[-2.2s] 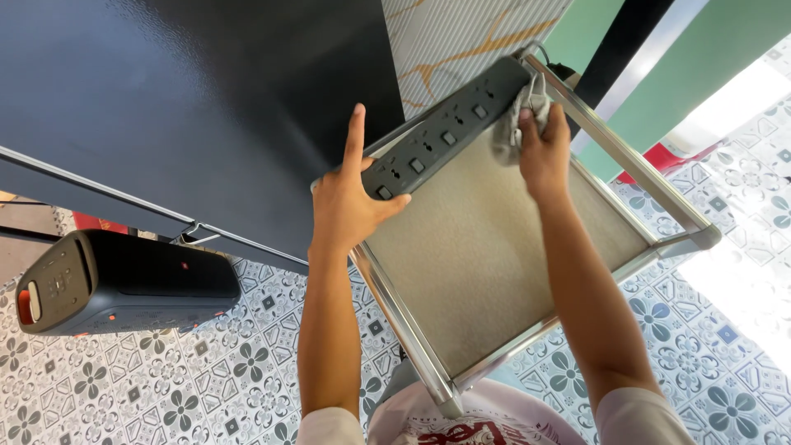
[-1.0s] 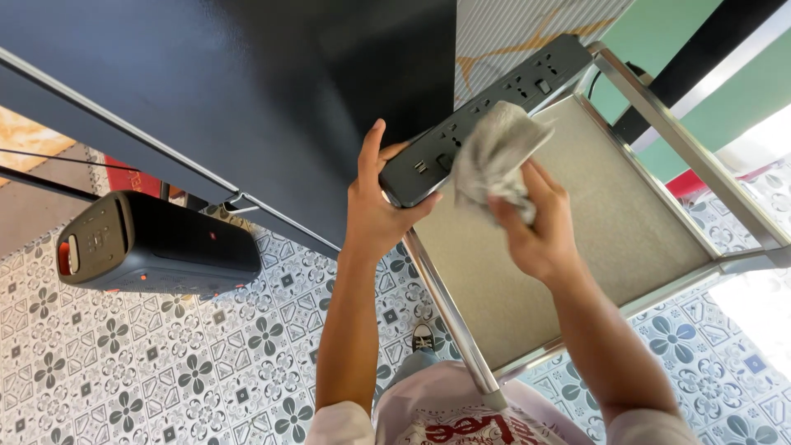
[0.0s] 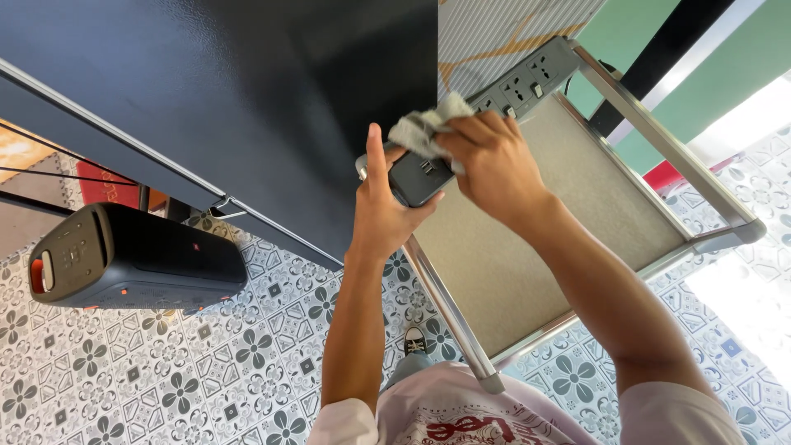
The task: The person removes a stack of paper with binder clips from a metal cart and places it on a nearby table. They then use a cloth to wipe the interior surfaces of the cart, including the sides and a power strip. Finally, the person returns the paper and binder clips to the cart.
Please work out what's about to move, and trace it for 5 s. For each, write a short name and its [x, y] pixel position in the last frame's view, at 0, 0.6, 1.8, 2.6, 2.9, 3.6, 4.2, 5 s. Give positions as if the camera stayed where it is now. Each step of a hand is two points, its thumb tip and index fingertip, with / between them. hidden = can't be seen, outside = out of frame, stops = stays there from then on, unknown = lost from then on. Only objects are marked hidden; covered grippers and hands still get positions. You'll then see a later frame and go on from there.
dark gray power strip: [487, 106] [481, 116] [469, 123] [454, 118] [462, 112] [478, 112] [475, 121] [501, 132]
gray cleaning cloth: [428, 129] [420, 129] [402, 129] [415, 149] [534, 103] [456, 178] [465, 174] [490, 183]
left hand: [438, 198]/[368, 130] [432, 196]/[351, 133] [402, 181]/[374, 147] [373, 156]/[357, 148] [377, 153]/[342, 134] [445, 173]/[391, 142] [431, 188]/[387, 149] [430, 196]/[426, 153]
right hand: [447, 154]/[440, 144] [429, 147]/[418, 118] [426, 157]/[412, 136] [441, 173]/[416, 165] [548, 126]/[537, 109] [469, 157]/[460, 157] [476, 152]/[475, 142] [486, 141]/[504, 134]

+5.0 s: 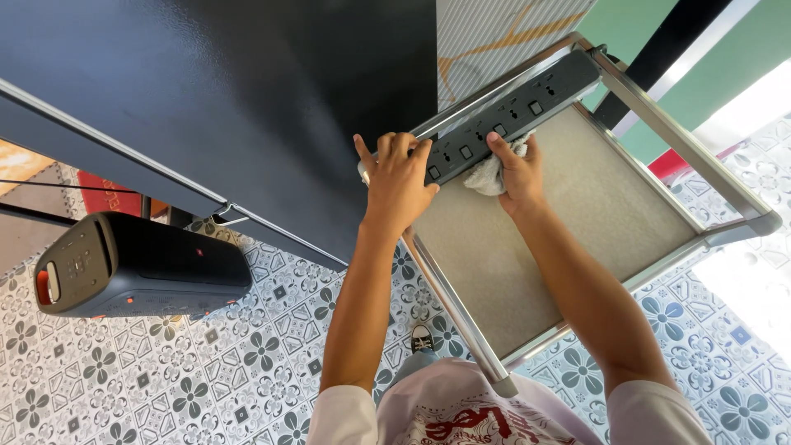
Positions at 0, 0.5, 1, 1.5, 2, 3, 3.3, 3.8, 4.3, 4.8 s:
dark gray power strip: [501, 120] [497, 123] [580, 116] stops
gray cleaning cloth: [489, 174] [492, 174] [525, 123] [525, 45] [427, 108] [454, 150] [423, 165] [472, 133] [579, 61] [537, 107]
left hand: [431, 188]/[426, 145] [432, 182]/[418, 132] [375, 161]/[353, 138] [400, 172]/[369, 137] [408, 177]/[365, 143] [446, 202]/[417, 140] [455, 203]/[428, 139] [469, 184]/[440, 131] [479, 176]/[458, 126] [493, 174]/[470, 124]
right hand: [485, 132]/[502, 125] [488, 131]/[498, 130] [529, 112]/[525, 132] [470, 87]/[484, 90] [447, 120]/[434, 104] [453, 138]/[454, 136] [421, 159]/[425, 156] [469, 122]/[479, 136] [589, 57]/[586, 64] [549, 103]/[542, 103]

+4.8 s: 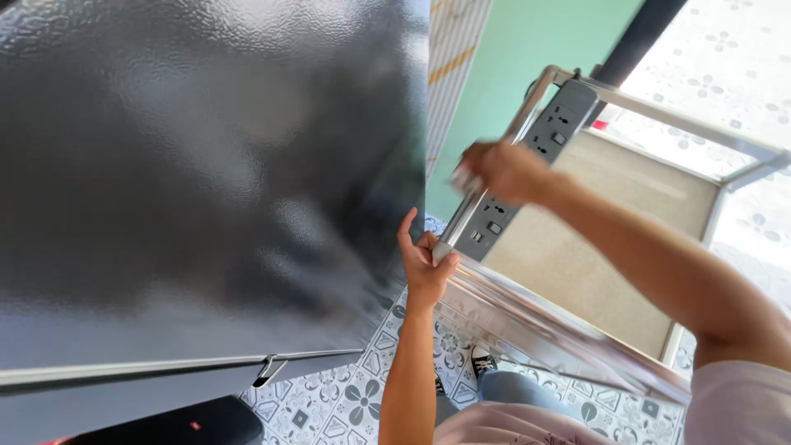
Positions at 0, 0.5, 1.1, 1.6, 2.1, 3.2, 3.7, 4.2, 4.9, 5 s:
gray cleaning cloth: [466, 177] [422, 226] [451, 137] [571, 98] [592, 102] [595, 128] [578, 131] [565, 133] [637, 263] [632, 300]
left hand: [458, 254]/[410, 212] [451, 275]/[401, 210] [449, 294]/[432, 230] [479, 220]/[472, 193] [479, 212]/[472, 188] [474, 210]/[467, 186] [477, 213]/[472, 186] [472, 213]/[468, 185] [469, 219]/[469, 191] [475, 221]/[476, 190]
right hand: [475, 171]/[468, 171] [432, 231]/[429, 230] [470, 130]/[466, 130] [573, 100]/[569, 96] [588, 94]/[593, 107] [602, 148]/[591, 126] [535, 140]/[533, 123] [572, 152]/[570, 136] [630, 286]/[627, 280] [636, 311]/[634, 311]

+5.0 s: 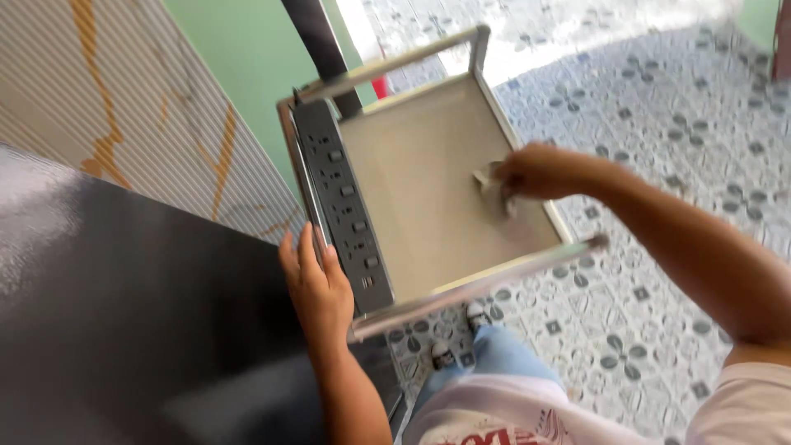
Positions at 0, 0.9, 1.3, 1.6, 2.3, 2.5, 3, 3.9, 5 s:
gray cleaning cloth: [497, 185] [494, 231] [492, 257] [414, 279] [461, 234] [369, 283] [552, 297] outside outside
left hand: [331, 249]/[309, 225] [375, 295]/[345, 267] [318, 316]/[310, 290] [311, 324]/[303, 297] [308, 316]/[291, 292] [312, 315]/[294, 290] [313, 311]/[291, 289] [642, 442]/[639, 429] outside
right hand: [506, 191]/[506, 191] [431, 309]/[412, 288] [488, 253]/[499, 260] [408, 292]/[435, 282] [454, 263]/[458, 249] [389, 311]/[380, 307] [554, 317]/[549, 304] outside outside

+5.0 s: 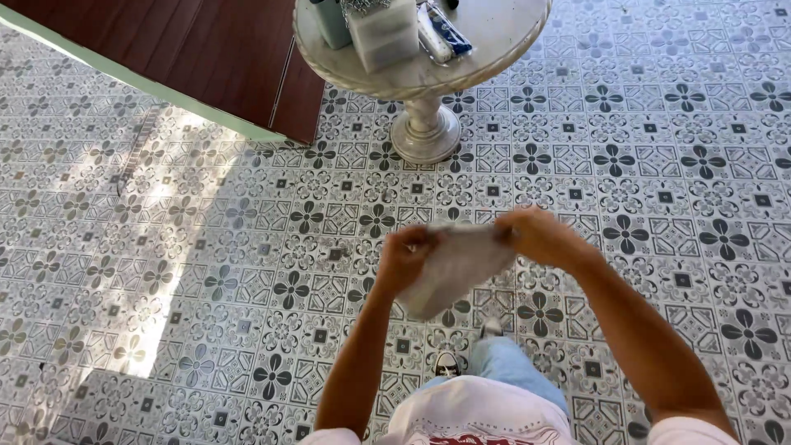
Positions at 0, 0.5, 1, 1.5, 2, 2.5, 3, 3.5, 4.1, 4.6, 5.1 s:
gray cleaning cloth: [455, 266] [452, 312] [428, 193] [468, 212] [465, 205] [456, 175] [472, 150] [489, 142] [465, 157] [438, 144] [364, 174]
white paper stack with metal clips: [383, 30] [383, 30] [383, 30] [383, 30] [387, 57] [383, 17] outside [417, 42] [437, 75] [407, 83] [332, 143]
left hand: [444, 244]/[443, 244] [435, 288]/[435, 284] [364, 207]/[365, 199] [405, 222]/[407, 224] [364, 187]/[371, 196] [351, 180]/[360, 191] [360, 175]/[370, 184] [389, 228]/[385, 219] [430, 262]/[440, 279] [426, 240]/[411, 264] [374, 260]/[361, 302]
right hand: [508, 243]/[498, 238] [495, 318]/[497, 318] [503, 188]/[502, 180] [522, 175]/[517, 171] [450, 121]/[456, 129] [424, 127]/[426, 117] [430, 113]/[429, 114] [444, 137]/[429, 146] [438, 155]/[416, 169] [409, 149]/[375, 171] [364, 184]/[324, 199]

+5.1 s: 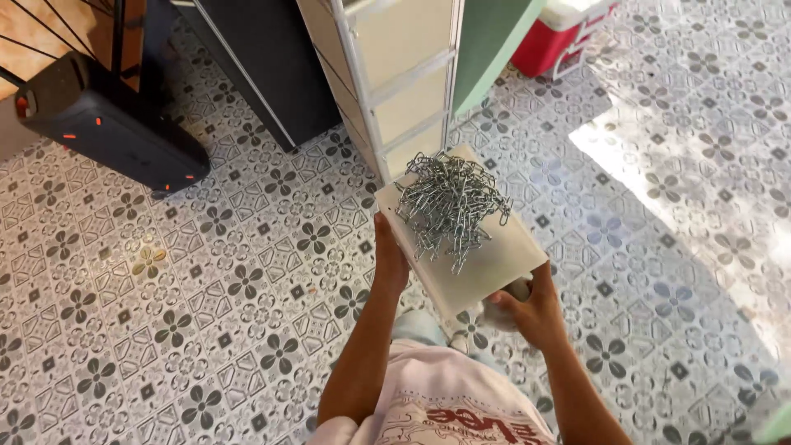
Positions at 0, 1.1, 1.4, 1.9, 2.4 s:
gray cleaning cloth: [504, 309] [438, 60] [435, 20] [436, 22] [438, 28]
white paper stack with metal clips: [461, 230] outside outside outside outside
left hand: [373, 208]/[388, 200] outside outside outside outside
right hand: [482, 291]/[516, 253] [434, 17]/outside outside outside [418, 4]/outside

